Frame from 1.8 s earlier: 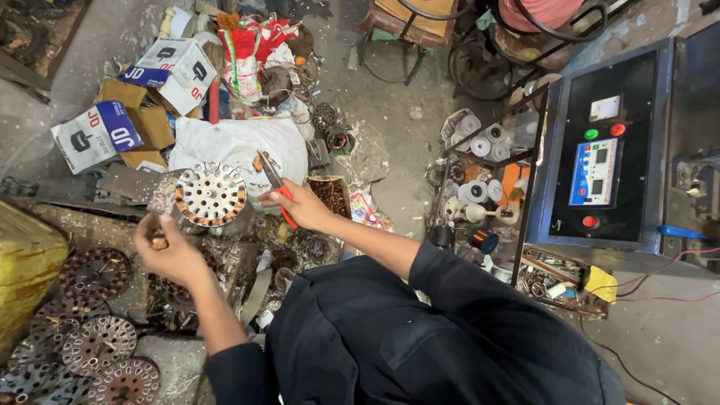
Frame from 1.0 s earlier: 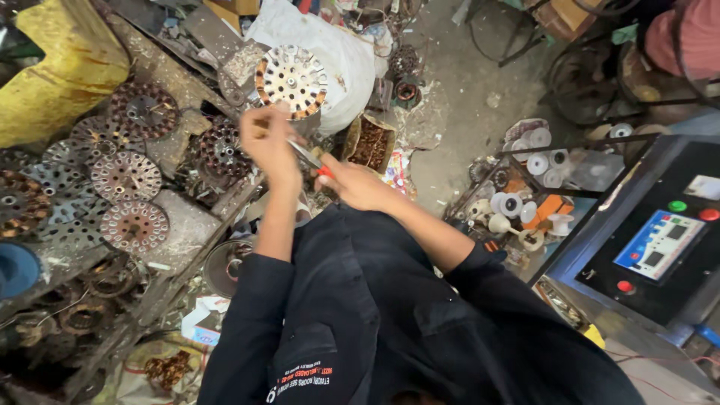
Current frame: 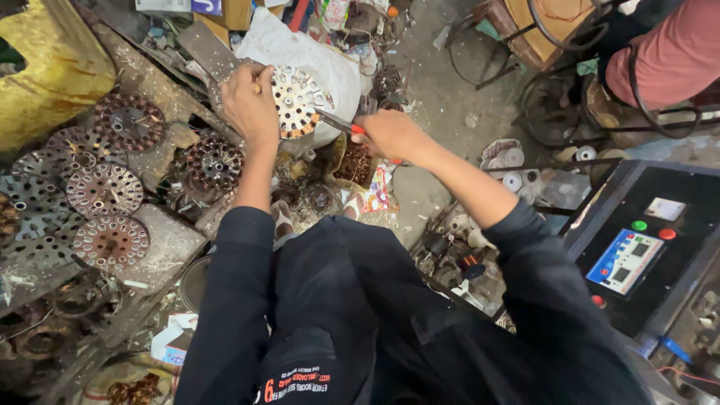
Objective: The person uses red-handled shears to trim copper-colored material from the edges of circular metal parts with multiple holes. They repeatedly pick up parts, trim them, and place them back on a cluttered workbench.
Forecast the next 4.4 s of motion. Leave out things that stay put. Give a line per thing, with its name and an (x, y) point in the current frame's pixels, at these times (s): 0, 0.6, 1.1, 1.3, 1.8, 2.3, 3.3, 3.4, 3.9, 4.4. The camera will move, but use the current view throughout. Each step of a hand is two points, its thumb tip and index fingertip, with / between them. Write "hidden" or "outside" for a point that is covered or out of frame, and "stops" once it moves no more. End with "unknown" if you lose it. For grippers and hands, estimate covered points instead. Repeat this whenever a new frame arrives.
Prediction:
red-handled pliers: (350, 128) (339, 134) (343, 149) (333, 150) (344, 149) (345, 145) (344, 143) (348, 144) (315, 155) (348, 159)
round perforated metal stator: (289, 102) (306, 93) (292, 87) (292, 87) (292, 87) (293, 91) (315, 91) (313, 94) (299, 82) (299, 82)
bunch of copper coil scraps: (254, 85) (249, 87) (243, 87) (279, 110) (211, 82) (257, 71) (273, 68) (270, 71) (292, 116) (201, 58)
left hand: (270, 68)/(260, 73) (282, 63)/(272, 61) (260, 60)/(244, 55) (258, 86)/(262, 85) (230, 54)/(224, 61) (276, 57)/(262, 57) (293, 62)/(275, 66) (288, 59)/(271, 64) (275, 91)/(276, 86) (225, 38)/(226, 43)
right hand: (360, 145)/(366, 134) (345, 146)/(343, 138) (338, 154)/(340, 151) (327, 156)/(325, 164) (343, 158)/(352, 159) (345, 154)/(352, 150) (341, 156)/(346, 161) (345, 154)/(346, 160) (316, 167)/(316, 173) (349, 167)/(352, 168)

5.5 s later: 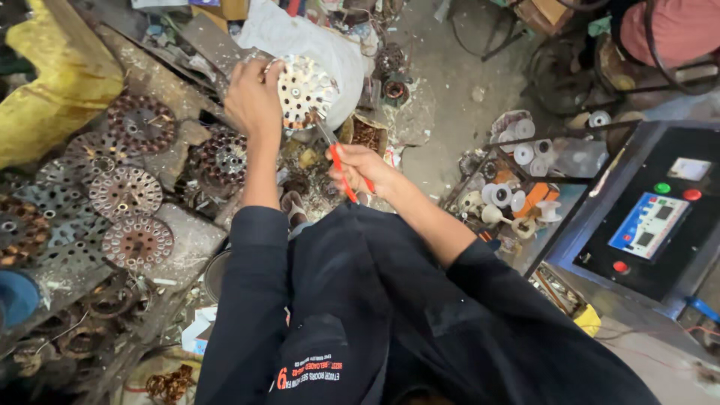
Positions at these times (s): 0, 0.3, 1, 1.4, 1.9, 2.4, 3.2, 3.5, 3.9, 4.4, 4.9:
red-handled pliers: (333, 149) (338, 140) (342, 135) (357, 137) (368, 128) (351, 102) (358, 105) (373, 114) (313, 160) (307, 163) (359, 161)
bunch of copper coil scraps: hidden hidden (270, 69) (263, 74) hidden hidden (246, 100) (221, 110) (274, 125) (259, 125) (174, 102)
left hand: (278, 66)/(265, 67) (292, 63)/(277, 61) (292, 64)/(273, 67) (284, 64)/(266, 68) (267, 65)/(252, 59) (269, 69)/(256, 70) (262, 87)/(251, 81) (217, 86)/(221, 89) (242, 115)/(256, 91) (285, 104)/(267, 107) (181, 75)/(176, 72)
right hand: (338, 145)/(329, 157) (342, 152)/(344, 140) (347, 152)/(347, 143) (354, 148)/(355, 146) (362, 131)/(361, 137) (348, 105)/(340, 98) (353, 111)/(348, 111) (365, 118)/(360, 119) (316, 173)/(315, 175) (312, 178)/(309, 162) (358, 170)/(357, 165)

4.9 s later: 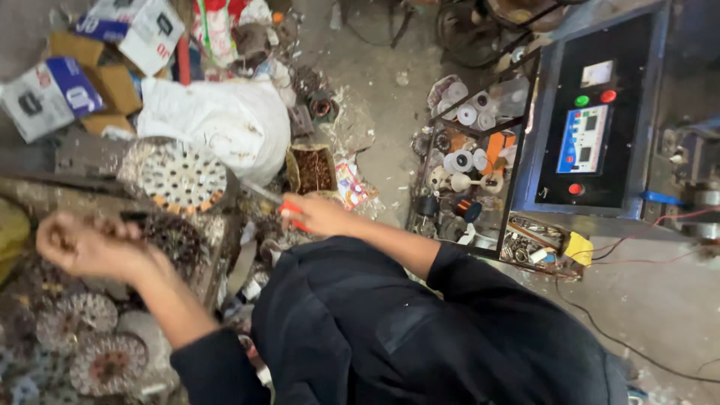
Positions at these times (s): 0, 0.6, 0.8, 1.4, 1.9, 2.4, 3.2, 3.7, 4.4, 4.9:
red-handled pliers: (281, 204) (276, 207) (270, 207) (269, 201) (259, 198) (239, 225) (262, 172) (247, 153) (266, 182) (257, 190)
round perforated metal stator: (183, 177) (183, 177) (191, 174) (195, 175) (199, 168) (207, 167) (210, 170) (198, 169) (186, 170) (192, 172)
bunch of copper coil scraps: (63, 239) (98, 185) (133, 177) (149, 186) (140, 188) (178, 211) (157, 170) (153, 198) (144, 200) (150, 202)
left hand: (58, 211)/(52, 211) (115, 162)/(99, 164) (155, 166)/(134, 161) (165, 175)/(145, 167) (154, 170)/(134, 165) (195, 189)/(179, 188) (176, 155)/(162, 149) (165, 183)/(153, 184) (155, 179)/(142, 177) (159, 182)/(142, 171)
right hand: (283, 212)/(283, 207) (278, 216)/(283, 210) (271, 215)/(281, 211) (266, 209)/(264, 217) (262, 207)/(267, 201) (241, 235)/(242, 232) (259, 180)/(256, 171) (249, 162)/(245, 158) (273, 192)/(277, 183) (255, 193)/(259, 203)

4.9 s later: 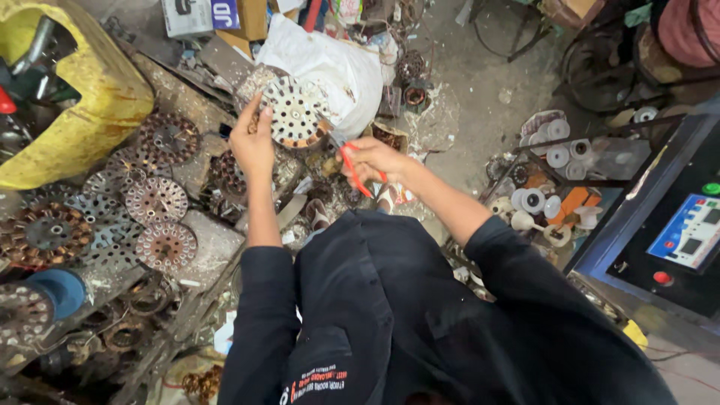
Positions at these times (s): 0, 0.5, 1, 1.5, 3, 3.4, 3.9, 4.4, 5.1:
red-handled pliers: (343, 150) (344, 152) (309, 180) (361, 169) (341, 162) (339, 151) (345, 153) (354, 164) (360, 171)
bunch of copper coil scraps: (253, 124) (233, 134) (270, 148) (202, 128) (260, 115) (257, 113) (244, 118) (249, 153) (276, 151)
left hand: (267, 109)/(257, 94) (240, 113)/(232, 105) (284, 128)/(270, 127) (221, 103)/(213, 103) (281, 102)/(273, 86) (276, 107)/(268, 92) (261, 108)/(254, 96) (219, 133)/(225, 125) (282, 128)/(273, 116)
right hand: (341, 152)/(339, 162) (342, 154)/(342, 158) (309, 196)/(311, 190) (359, 173)/(361, 167) (343, 168)/(337, 175) (338, 161)/(343, 156) (341, 163)/(344, 168) (349, 173)/(349, 178) (354, 179)/(359, 187)

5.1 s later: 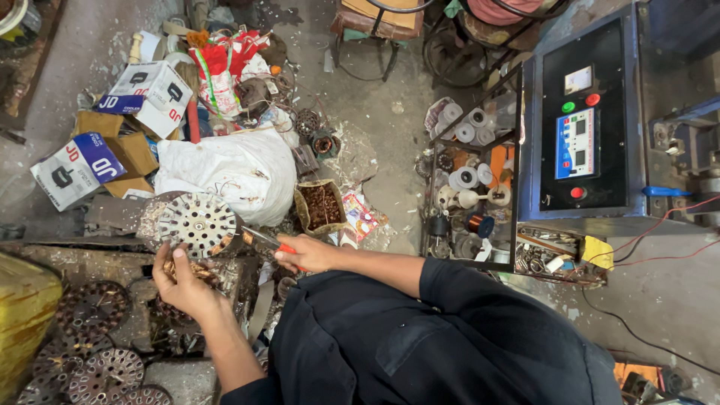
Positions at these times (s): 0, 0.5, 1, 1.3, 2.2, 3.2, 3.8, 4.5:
red-handled pliers: (277, 244) (290, 244) (271, 263) (252, 277) (267, 243) (268, 244) (255, 232) (268, 233)
bunch of copper coil scraps: (186, 272) (186, 272) (209, 255) (212, 252) (129, 248) (164, 237) (163, 247) (152, 284)
left hand: (180, 250)/(167, 244) (180, 251)/(167, 245) (171, 251)/(178, 235) (195, 252)/(190, 231) (146, 227)/(126, 228) (175, 228)/(157, 220) (177, 229)/(159, 223) (134, 271)/(126, 265)
right hand: (274, 255)/(285, 258) (288, 255)/(292, 256) (270, 273)/(275, 277) (255, 289)/(261, 292) (272, 251)/(280, 246) (268, 241)/(264, 246) (261, 239)/(263, 230) (265, 244)/(266, 247)

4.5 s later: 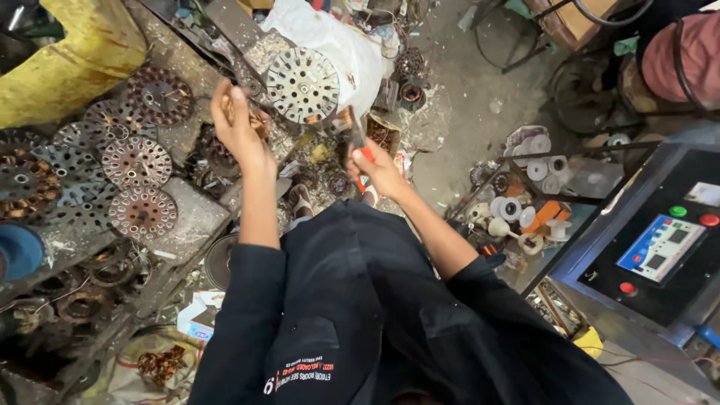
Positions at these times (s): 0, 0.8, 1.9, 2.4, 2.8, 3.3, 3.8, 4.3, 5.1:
red-handled pliers: (360, 144) (340, 160) (334, 148) (345, 145) (351, 146) (355, 146) (357, 146) (359, 144) (324, 153)
bunch of copper coil scraps: (243, 115) (227, 81) (268, 83) (266, 88) (260, 102) (259, 101) (257, 117) (264, 121) (272, 127)
left hand: (240, 92)/(233, 81) (255, 73)/(233, 54) (288, 83)/(279, 67) (286, 84)/(274, 65) (277, 91)/(264, 76) (273, 88)/(262, 77) (257, 88)/(250, 82) (253, 94)/(248, 88) (239, 106)/(248, 95)
right hand: (352, 152)/(349, 155) (340, 173)/(346, 173) (328, 149)/(327, 158) (341, 153)/(344, 157) (345, 155)/(349, 165) (350, 154)/(351, 163) (352, 154)/(353, 164) (353, 153)/(354, 161) (319, 162)/(321, 161)

